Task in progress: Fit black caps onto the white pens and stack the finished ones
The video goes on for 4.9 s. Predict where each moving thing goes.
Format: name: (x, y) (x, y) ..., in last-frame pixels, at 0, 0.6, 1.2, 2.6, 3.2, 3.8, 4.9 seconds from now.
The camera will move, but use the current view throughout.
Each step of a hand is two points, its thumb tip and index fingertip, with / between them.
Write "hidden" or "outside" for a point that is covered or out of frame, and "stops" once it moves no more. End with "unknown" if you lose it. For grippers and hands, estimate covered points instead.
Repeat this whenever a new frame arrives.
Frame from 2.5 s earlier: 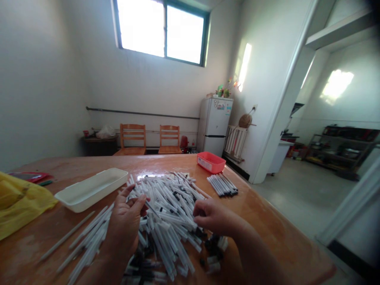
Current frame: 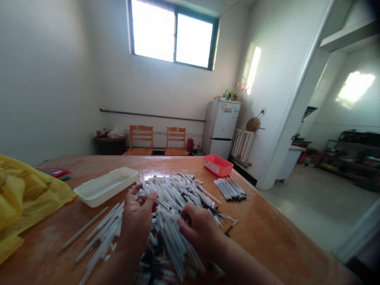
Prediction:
white pen: (163, 207) (168, 206) (172, 204) (174, 208) (178, 197) (191, 196) (236, 176)
left hand: (157, 192)/(143, 184) (161, 192)/(147, 182) (162, 193)/(148, 185) (166, 196)/(148, 187) (182, 200)/(172, 189) (184, 210)/(187, 200) (178, 205)/(177, 191)
right hand: (182, 222)/(183, 222) (182, 222)/(183, 221) (182, 216)/(180, 216) (186, 214)/(183, 215) (188, 208)/(185, 207) (206, 193)/(201, 181) (244, 183)/(243, 187)

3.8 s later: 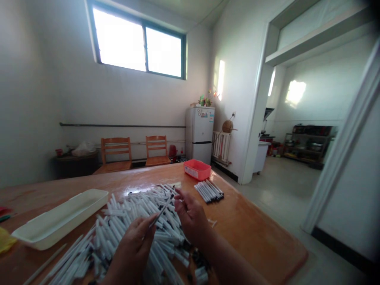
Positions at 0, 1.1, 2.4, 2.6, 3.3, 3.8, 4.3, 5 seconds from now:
white pen: (161, 211) (210, 179) (214, 186) (213, 185) (214, 189) stops
left hand: (157, 228)/(161, 216) (150, 224)/(148, 208) (147, 223)/(144, 210) (145, 221)/(142, 210) (136, 216)/(136, 210) (136, 215)/(136, 210) (138, 216)/(138, 211) (137, 214)/(141, 219)
right hand: (177, 204)/(173, 193) (218, 185)/(218, 189) (221, 189)/(219, 192) (217, 187)/(215, 190) (177, 217)/(177, 219) (172, 224)/(176, 225) (173, 220)/(175, 224) (171, 242)/(170, 235)

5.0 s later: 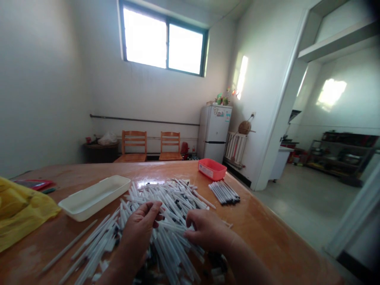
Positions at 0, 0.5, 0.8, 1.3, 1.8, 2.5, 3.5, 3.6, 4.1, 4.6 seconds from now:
white pen: (158, 209) (156, 208) (157, 207) (179, 221) (182, 225) (185, 230) (180, 219) (180, 218) (181, 218) (185, 223)
thin black ink refill: hidden hidden (185, 212) (204, 201) (201, 204) (198, 212) hidden hidden hidden hidden
small black pen tip: hidden hidden hidden hidden hidden hidden hidden hidden (205, 199) (197, 208)
left hand: (161, 203)/(162, 208) (159, 202)/(160, 206) (158, 202)/(160, 204) (182, 224)/(187, 222) (186, 231)/(190, 234) (189, 233)/(192, 238) (183, 224)/(187, 221) (184, 223)/(188, 219) (183, 224)/(189, 218) (187, 230)/(193, 229)
right hand: (189, 235)/(188, 228) (190, 225)/(189, 225) (196, 206)/(195, 211) (221, 185)/(220, 189) (219, 186)/(218, 191) (213, 189)/(211, 195) (211, 211)/(213, 212) (210, 211)/(213, 212) (209, 199)/(206, 196) (201, 210)/(198, 206)

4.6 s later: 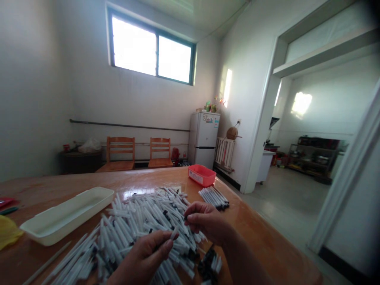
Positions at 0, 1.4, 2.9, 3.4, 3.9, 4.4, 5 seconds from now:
small black pen tip: (185, 218) (179, 234) (176, 231) (176, 232) (176, 233) hidden hidden
left hand: (174, 243)/(181, 241) (177, 247)/(181, 253) (175, 244)/(178, 252) (174, 244)/(176, 255) (175, 245)/(172, 260) (173, 248)/(170, 262) (175, 247)/(172, 265)
right hand: (189, 220)/(187, 216) (183, 233)/(181, 230) (178, 223)/(180, 234) (179, 224)/(183, 235) (179, 223)/(183, 237) (176, 228)/(189, 237) (178, 229)/(187, 238)

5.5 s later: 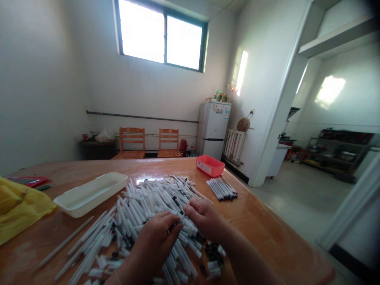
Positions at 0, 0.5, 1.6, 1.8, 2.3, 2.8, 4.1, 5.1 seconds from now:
white pen: (178, 220) (161, 222) (150, 214) (151, 213) (152, 214) (155, 214) (157, 216) (163, 214)
black pen cap: hidden hidden hidden hidden hidden hidden (239, 252) (182, 233)
left hand: (182, 224)/(182, 233) (169, 205)/(170, 206) (152, 198)/(145, 189) (152, 197)/(145, 189) (153, 198)/(146, 190) (155, 198)/(148, 190) stops
right hand: (185, 208)/(195, 218) (193, 196)/(195, 206) (187, 214)/(183, 213) (195, 217)/(191, 216) (215, 220)/(212, 221) (238, 249)/(229, 246) (240, 258)/(242, 255) (182, 236)/(183, 234)

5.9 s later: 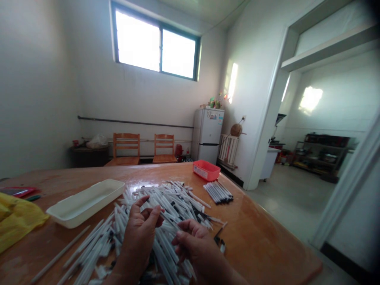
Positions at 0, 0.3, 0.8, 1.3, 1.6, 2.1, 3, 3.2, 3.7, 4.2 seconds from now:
white pen: (169, 222) (170, 221) (172, 222) (174, 219) (190, 211) (214, 201) (222, 184) (222, 185) (223, 186) (224, 188)
black pen cap: (179, 230) (180, 229) (183, 230) (190, 225) (194, 222) (202, 217) hidden hidden hidden (232, 196)
left hand: (161, 205)/(151, 197) (163, 206)/(152, 198) (166, 208)/(153, 199) (164, 206)/(152, 200) (175, 212)/(169, 211) (183, 219)/(180, 215) unknown
right hand: (177, 231)/(177, 229) (180, 228)/(179, 231) (182, 230)/(182, 233) (186, 225)/(185, 227) (201, 211)/(198, 210) (210, 204)/(206, 210) (215, 192)/(215, 193) (214, 193)/(215, 193) (219, 191)/(217, 194) (211, 202)/(210, 202)

